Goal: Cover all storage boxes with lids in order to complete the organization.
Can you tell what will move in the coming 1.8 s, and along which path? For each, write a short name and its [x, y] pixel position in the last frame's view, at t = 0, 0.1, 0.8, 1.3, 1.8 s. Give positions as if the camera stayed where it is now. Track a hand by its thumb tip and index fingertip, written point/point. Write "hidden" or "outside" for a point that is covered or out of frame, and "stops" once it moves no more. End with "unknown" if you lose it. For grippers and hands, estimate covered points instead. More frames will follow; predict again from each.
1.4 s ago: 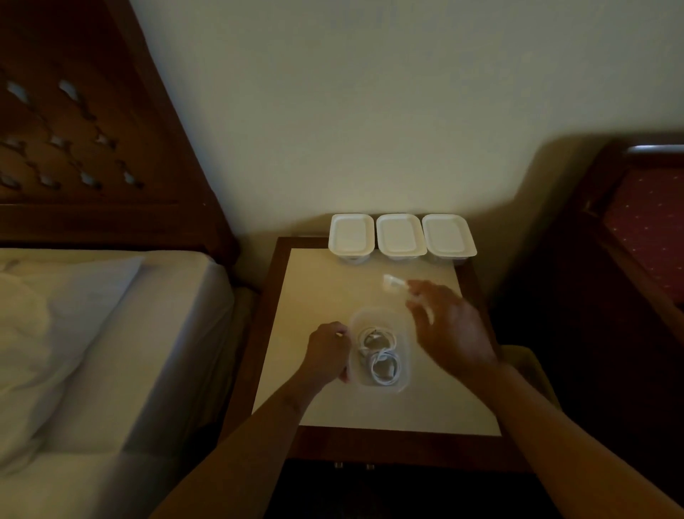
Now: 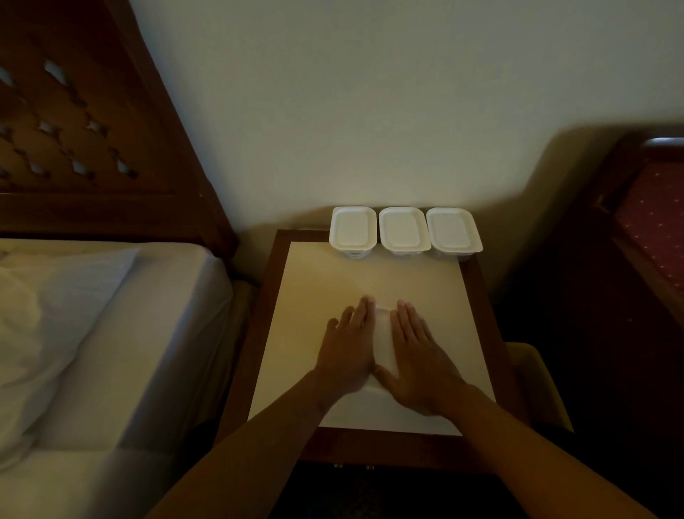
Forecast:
white plastic lid: [382, 348] [381, 347] [379, 350] [372, 337] [309, 267]
clear plastic storage box with coiled cables: [382, 354] [381, 353] [379, 356] [372, 343] [309, 274]
left hand: [383, 361]/[368, 299] [385, 354]/[368, 299] [351, 321]/[354, 332] [309, 337]/[306, 315] [298, 319]/[289, 296]
right hand: [370, 363]/[394, 309] [371, 364]/[391, 308] [390, 349]/[403, 308] [361, 384]/[367, 338] [304, 298]/[305, 269]

